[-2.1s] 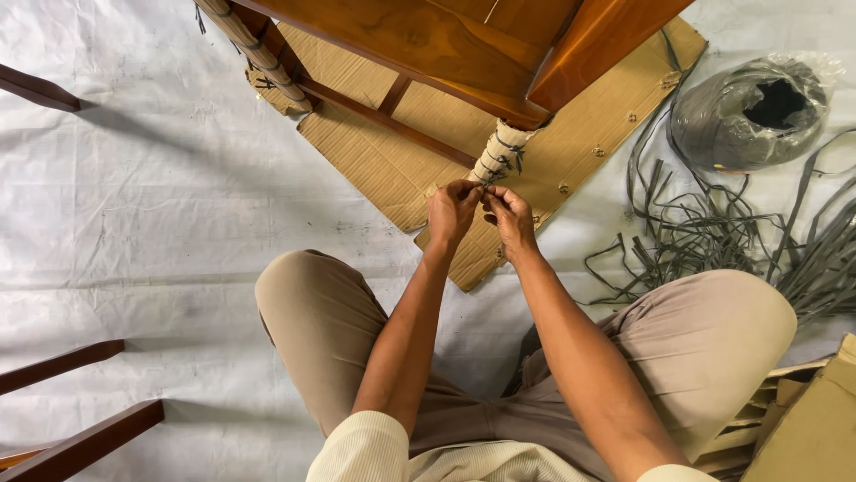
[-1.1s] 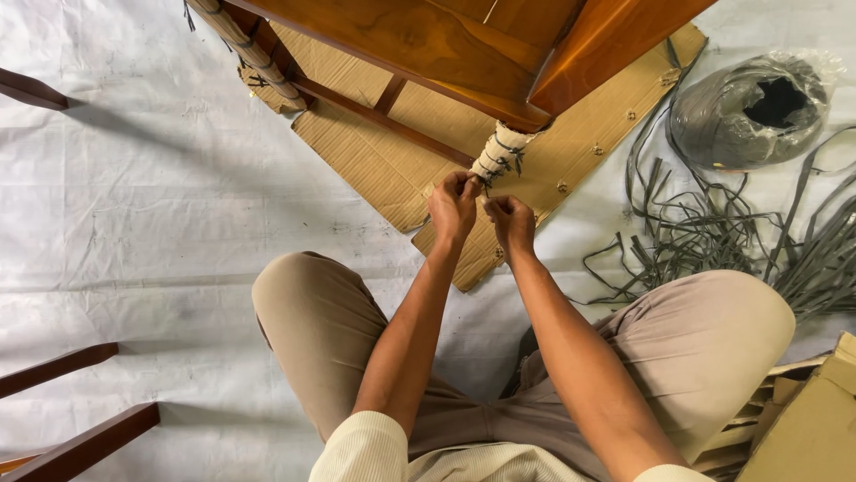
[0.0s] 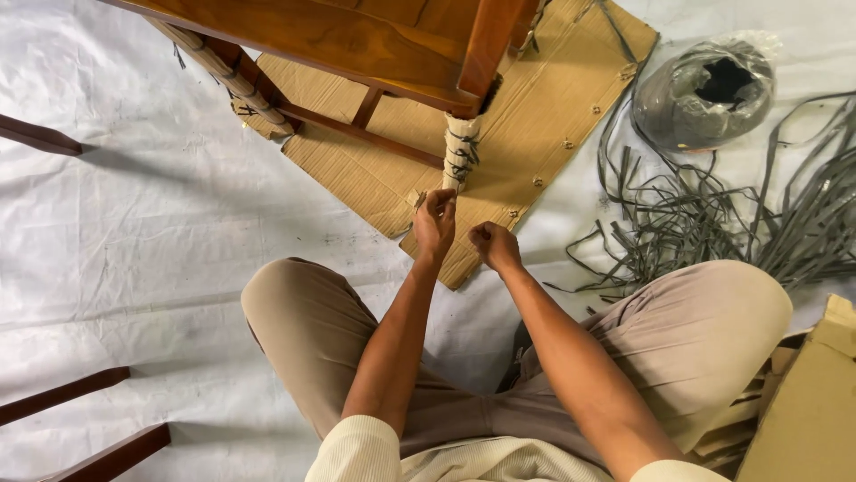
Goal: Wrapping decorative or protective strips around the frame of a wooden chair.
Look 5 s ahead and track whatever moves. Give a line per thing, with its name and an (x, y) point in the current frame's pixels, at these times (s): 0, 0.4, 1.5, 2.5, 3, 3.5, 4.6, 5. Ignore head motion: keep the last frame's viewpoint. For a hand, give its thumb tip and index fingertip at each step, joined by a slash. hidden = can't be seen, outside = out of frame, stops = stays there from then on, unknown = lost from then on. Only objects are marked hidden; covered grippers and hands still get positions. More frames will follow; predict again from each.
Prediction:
black plastic tie strip: hidden hidden (545, 230) (470, 238) (453, 239) (436, 251) (439, 256) (432, 248)
left hand: (452, 197)/(450, 192) (476, 226)/(475, 222) (501, 247)/(496, 243) (461, 225)/(462, 232) (433, 214)/(437, 220) (411, 212)/(421, 219) (423, 216)/(431, 222) (414, 229)/(422, 234)
right hand: (469, 232)/(473, 235) (491, 241)/(495, 239) (533, 266)/(538, 251) (480, 240)/(489, 246) (464, 248)/(474, 252) (443, 250)/(452, 249) (441, 253)/(450, 253) (432, 256)/(439, 255)

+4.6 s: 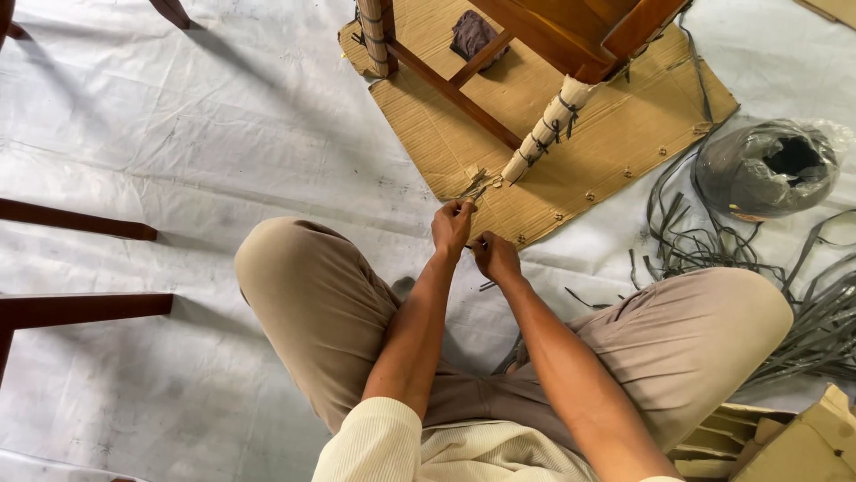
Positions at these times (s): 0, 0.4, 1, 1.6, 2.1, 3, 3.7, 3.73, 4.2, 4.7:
black plastic tie strip: (468, 244) (465, 234) (460, 226) (624, 164) (607, 145) (522, 184) (508, 187) (508, 186) (509, 194) (509, 200)
left hand: (470, 200)/(473, 209) (458, 209)/(461, 217) (453, 211)/(458, 219) (452, 129)/(456, 137) (464, 137)/(454, 134) (509, 161)/(503, 137) (489, 181)/(493, 189) (491, 184)/(494, 192) (510, 200)/(507, 198) (509, 206)/(505, 210)
right hand: (471, 242)/(478, 245) (461, 241)/(467, 243) (463, 240)/(465, 242) (642, 153)/(651, 156) (635, 152)/(638, 147) (553, 173)/(555, 164) (548, 186)/(546, 187) (547, 186)/(545, 188) (527, 213)/(529, 216) (517, 219)/(515, 217)

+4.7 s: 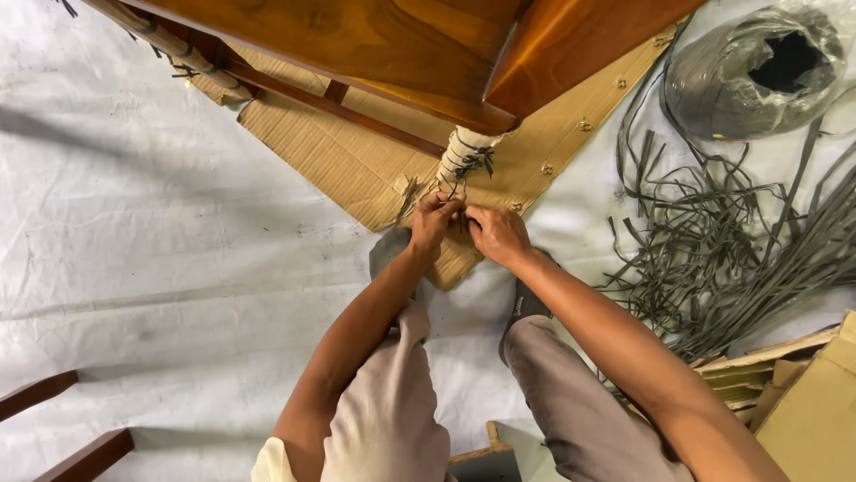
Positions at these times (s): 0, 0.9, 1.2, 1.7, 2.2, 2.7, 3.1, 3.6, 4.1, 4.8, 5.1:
left hand: (461, 197)/(457, 203) (465, 206)/(468, 203) (461, 207)/(463, 199) (455, 202)/(456, 197) (457, 199)/(462, 187) (460, 202)/(463, 185) (462, 198)/(454, 195) (449, 185)/(440, 191) (444, 187)/(439, 192) (472, 203)/(467, 206) (467, 199)/(462, 202)
right hand: (469, 221)/(467, 218) (462, 193)/(468, 189) (467, 191)/(472, 187) (475, 196)/(471, 196) (474, 188)/(475, 184) (470, 189)/(475, 188) (472, 190)/(471, 186) (499, 179)/(503, 168) (494, 180)/(497, 172) (476, 190)/(470, 185) (474, 194)/(467, 185)

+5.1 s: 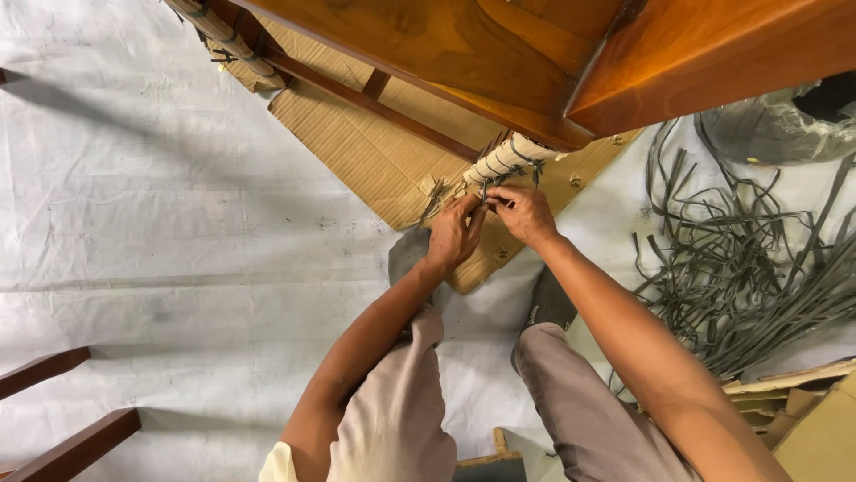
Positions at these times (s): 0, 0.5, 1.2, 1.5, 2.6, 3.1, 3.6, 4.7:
left hand: (484, 208)/(479, 210) (477, 182)/(475, 192) (477, 179)/(478, 186) (478, 182)/(479, 188) (479, 184)/(476, 181) (474, 176)/(471, 178) (469, 173)/(472, 180) (486, 180)/(484, 187)
right hand: (490, 202)/(484, 191) (488, 193)/(487, 185) (488, 185)/(490, 189) (488, 188)/(491, 188) (490, 193)/(488, 191) (495, 194)/(493, 192) (495, 196)/(502, 195) (489, 209)/(487, 206)

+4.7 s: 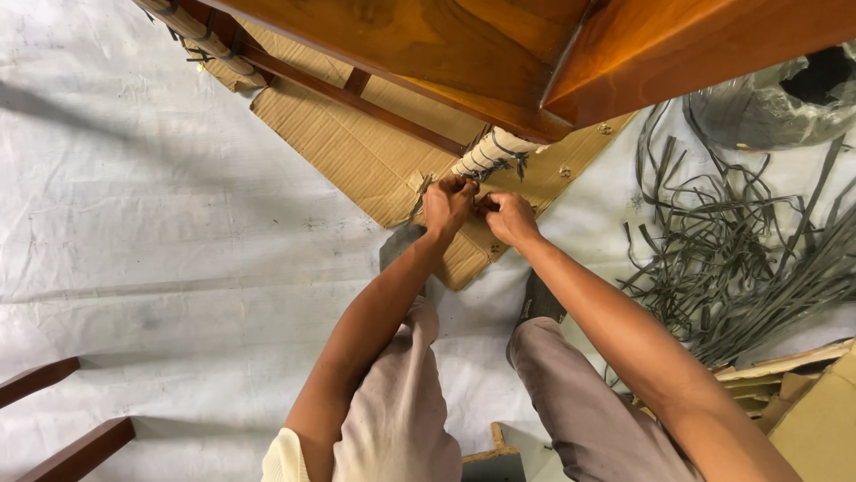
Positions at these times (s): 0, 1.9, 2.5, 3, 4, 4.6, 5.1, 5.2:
wooden chair: (479, 47) (469, 12) outside outside (402, 2) outside outside outside
black plastic tie strip: (476, 199) (530, 172) stops
right hand: (479, 210)/(477, 207) (542, 98)/(722, 53) (561, 69)/(719, 14) (627, 48)/outside outside (665, 21)/outside (572, 266)/(582, 250) (578, 280)/(586, 266)

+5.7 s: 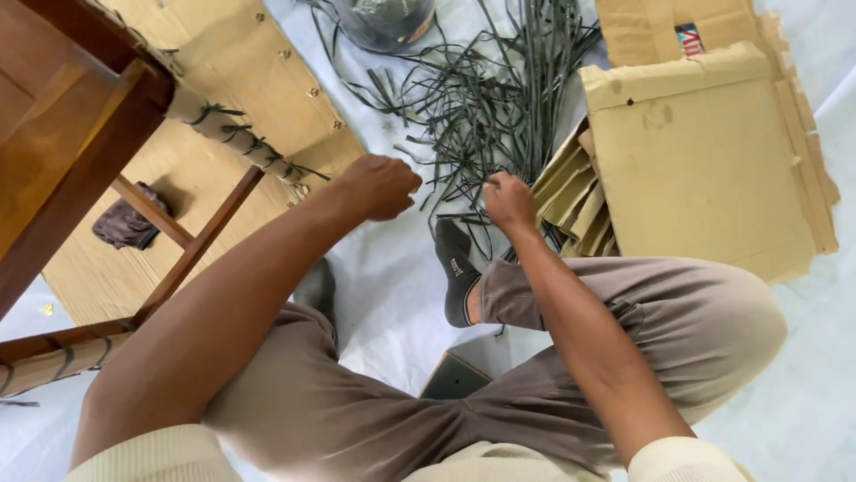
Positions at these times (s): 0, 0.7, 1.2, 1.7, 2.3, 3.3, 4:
folded cardboard strip: (559, 158) (553, 188) (472, 200) (289, 234) (188, 288) (138, 259) (156, 246)
left hand: (411, 205)/(406, 193) (421, 209)/(420, 199) (396, 215)/(413, 187) (232, 243)/(254, 224) (171, 318)/(168, 309) (127, 288)/(96, 288) (181, 269)/(149, 268)
right hand: (486, 185)/(491, 180) (524, 208)/(526, 203) (415, 207)/(410, 192) (314, 248)/(311, 223) (262, 232)/(252, 217) (199, 214)/(184, 203) (201, 220)/(172, 197)

